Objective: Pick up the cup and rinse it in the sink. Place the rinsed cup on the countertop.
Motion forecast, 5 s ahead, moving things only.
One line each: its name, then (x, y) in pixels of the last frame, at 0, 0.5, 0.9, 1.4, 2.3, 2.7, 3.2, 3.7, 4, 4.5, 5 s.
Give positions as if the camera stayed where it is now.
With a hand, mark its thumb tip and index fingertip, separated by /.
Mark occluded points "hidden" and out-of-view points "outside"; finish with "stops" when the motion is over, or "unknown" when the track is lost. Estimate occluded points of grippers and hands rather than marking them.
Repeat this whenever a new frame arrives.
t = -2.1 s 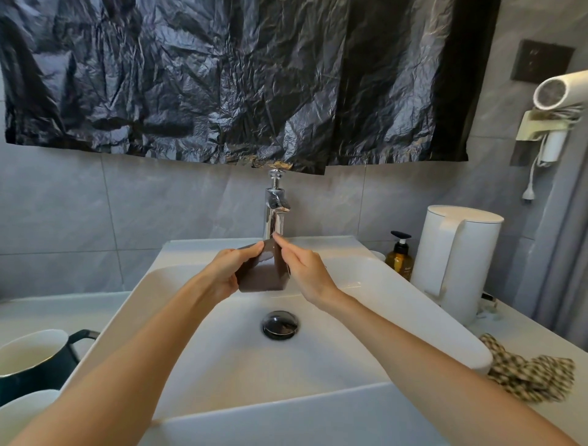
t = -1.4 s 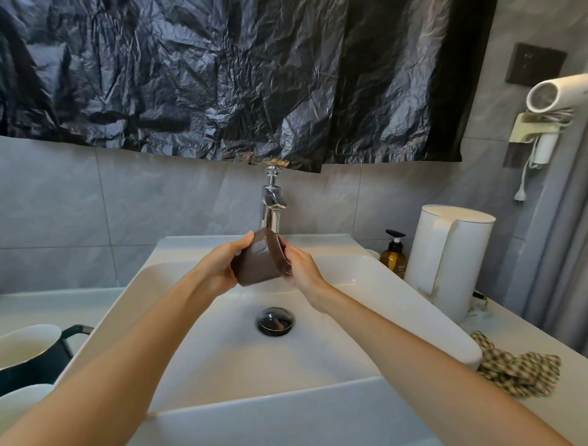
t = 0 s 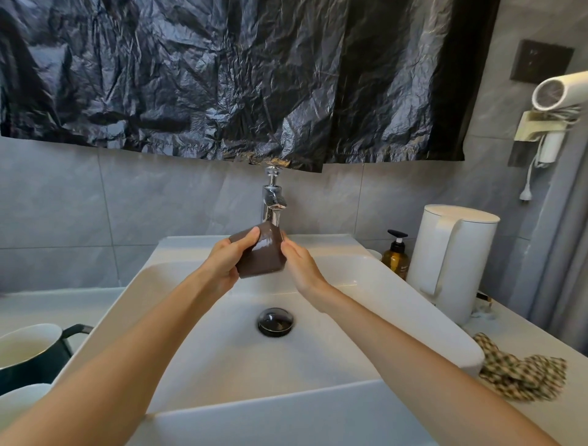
brown mug with white interior: (259, 251) (256, 255) (287, 289) (295, 268) (273, 268) (272, 266) (283, 273) (295, 264) (301, 259) (299, 277) (241, 261)
left hand: (262, 229)/(265, 233) (264, 237)/(264, 236) (290, 305)/(287, 294) (287, 244)/(266, 223) (263, 258)/(263, 257) (261, 255)/(259, 252) (286, 266)/(285, 252) (292, 302)/(290, 233) (292, 285)/(293, 224) (301, 319)/(296, 252) (223, 228)/(224, 228)
right hand: (281, 241)/(272, 229) (294, 244)/(279, 257) (293, 236)/(288, 252) (303, 230)/(326, 244) (283, 180)/(275, 162) (302, 206)/(292, 196) (301, 262)/(316, 282) (309, 292)/(324, 285) (323, 290)/(328, 281) (310, 283)/(333, 294) (265, 240)/(287, 252)

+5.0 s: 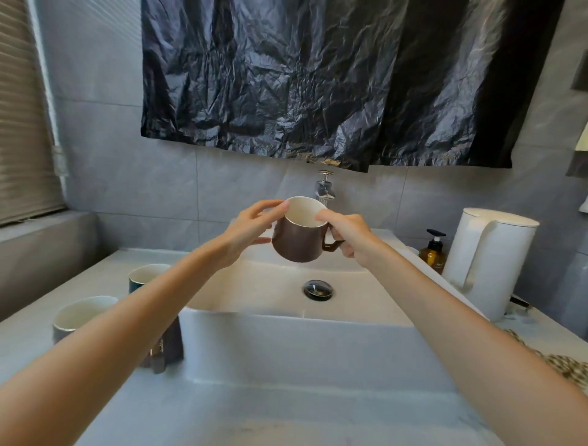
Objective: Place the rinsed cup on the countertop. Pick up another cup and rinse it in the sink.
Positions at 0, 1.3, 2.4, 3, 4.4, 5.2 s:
brown mug with white interior: (300, 230) outside outside outside hidden hidden
brown mug with white interior: (83, 319) (83, 319) (100, 327) (94, 334) (312, 235) (331, 254)
left hand: (291, 203)/(289, 206) outside (93, 361)/(87, 286) (79, 365)/(74, 294) (283, 233)/(297, 230) (318, 234)/(319, 249)
right hand: (317, 217)/(334, 227) outside (92, 359)/(99, 319) (87, 353)/(96, 346) (333, 248)/(331, 247) (352, 249)/(348, 256)

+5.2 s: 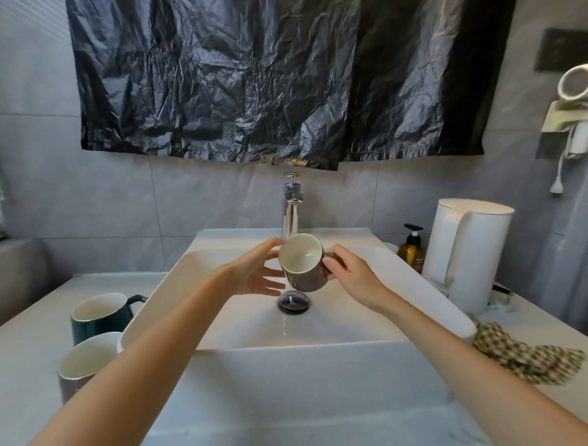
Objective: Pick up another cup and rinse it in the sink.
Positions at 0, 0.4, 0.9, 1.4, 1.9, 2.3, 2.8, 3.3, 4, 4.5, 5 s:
brown mug with white interior: (304, 263) (299, 261) (293, 236) (296, 234) (293, 238) (288, 241) (286, 240) (277, 250) (287, 239) (283, 245) (284, 250)
left hand: (287, 243)/(290, 259) (296, 243)/(293, 258) (288, 218)/(287, 236) (290, 218)/(285, 233) (288, 223)/(282, 232) (285, 226)/(276, 222) (287, 232)/(275, 224) (283, 230)/(273, 226) (287, 233)/(275, 227) (286, 233)/(277, 233) (284, 234)/(277, 231)
right hand: (324, 256)/(321, 264) (328, 243)/(332, 243) (294, 180)/(291, 167) (291, 166)/(290, 163) (298, 173)/(294, 161) (306, 261)/(295, 255) (276, 256)/(278, 252) (293, 268)/(284, 259) (285, 253)/(283, 246) (278, 266)/(277, 260) (279, 268)/(286, 259)

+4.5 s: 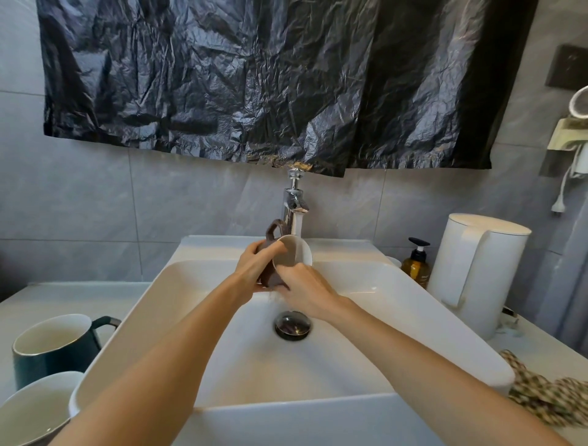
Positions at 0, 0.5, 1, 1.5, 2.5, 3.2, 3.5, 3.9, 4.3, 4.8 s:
brown mug with white interior: (284, 260) (284, 266) (284, 264) (283, 271) (279, 276) (290, 297) (294, 305) (297, 285) (290, 278) (295, 271)
left hand: (288, 246)/(276, 244) (285, 247)/(275, 243) (285, 248)/(275, 239) (291, 250)/(276, 243) (288, 242)/(284, 255) (284, 254)/(277, 275) (281, 264)/(278, 276) (285, 251)/(289, 260) (280, 247)/(284, 254) (280, 240)/(279, 253)
right hand: (277, 284)/(275, 277) (278, 286)/(285, 275) (269, 285)/(278, 279) (272, 292)/(274, 280) (278, 295)/(285, 286) (289, 266)/(297, 284) (289, 264)/(294, 283) (294, 259)/(305, 256) (290, 248)/(294, 249) (296, 235)/(295, 243)

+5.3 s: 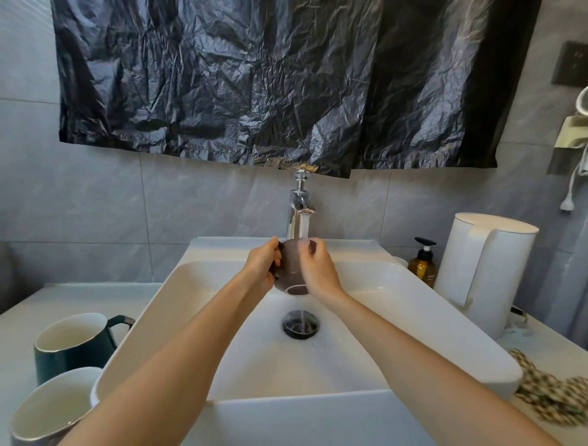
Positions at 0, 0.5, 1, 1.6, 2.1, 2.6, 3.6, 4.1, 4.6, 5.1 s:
brown mug with white interior: (294, 267) (295, 264) (307, 265) (296, 266) (297, 265) (301, 265) (301, 263) (298, 261) stops
left hand: (276, 243)/(278, 251) (275, 240)/(277, 248) (292, 250)/(286, 242) (306, 290)/(289, 244) (306, 292)/(291, 244) (313, 291)/(294, 239) (310, 293)/(290, 243) stops
right hand: (300, 240)/(305, 241) (293, 233)/(299, 241) (298, 239)/(312, 244) (295, 237)/(302, 244) (294, 232)/(297, 246) (292, 238)/(302, 245) (295, 226)/(287, 250) (287, 240)/(299, 241) (283, 244)/(299, 243) (285, 237)/(294, 245)

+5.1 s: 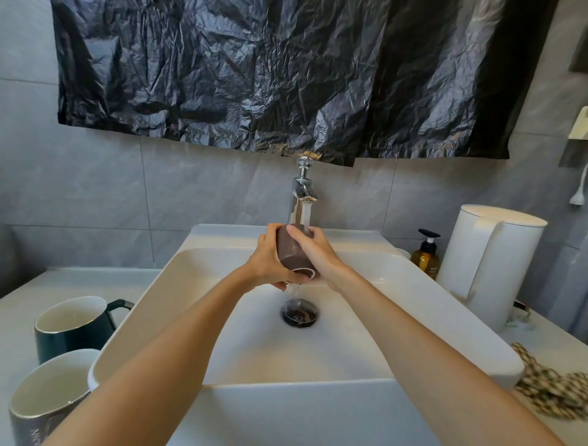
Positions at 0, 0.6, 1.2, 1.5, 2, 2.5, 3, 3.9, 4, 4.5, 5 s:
brown mug with white interior: (296, 252) (302, 254) (303, 254) (296, 254) (302, 251) (298, 253) (292, 256) (297, 256) (296, 255) (309, 260) (305, 272)
left hand: (309, 279)/(292, 233) (312, 283)/(297, 238) (311, 282)/(298, 233) (308, 283)/(294, 236) (309, 281)/(296, 235) (309, 281)/(296, 229) (302, 286)/(289, 238) (320, 262)/(294, 232) (311, 240)/(291, 228) (307, 225)/(304, 239) (318, 273)/(309, 271)
right hand: (286, 225)/(295, 234) (292, 222)/(289, 246) (293, 221)/(294, 238) (292, 223)/(294, 231) (293, 219)/(289, 239) (297, 217)/(302, 234) (298, 225)/(292, 237) (314, 229)/(315, 240) (313, 227)/(316, 240) (318, 225)/(314, 238) (302, 228)/(310, 243)

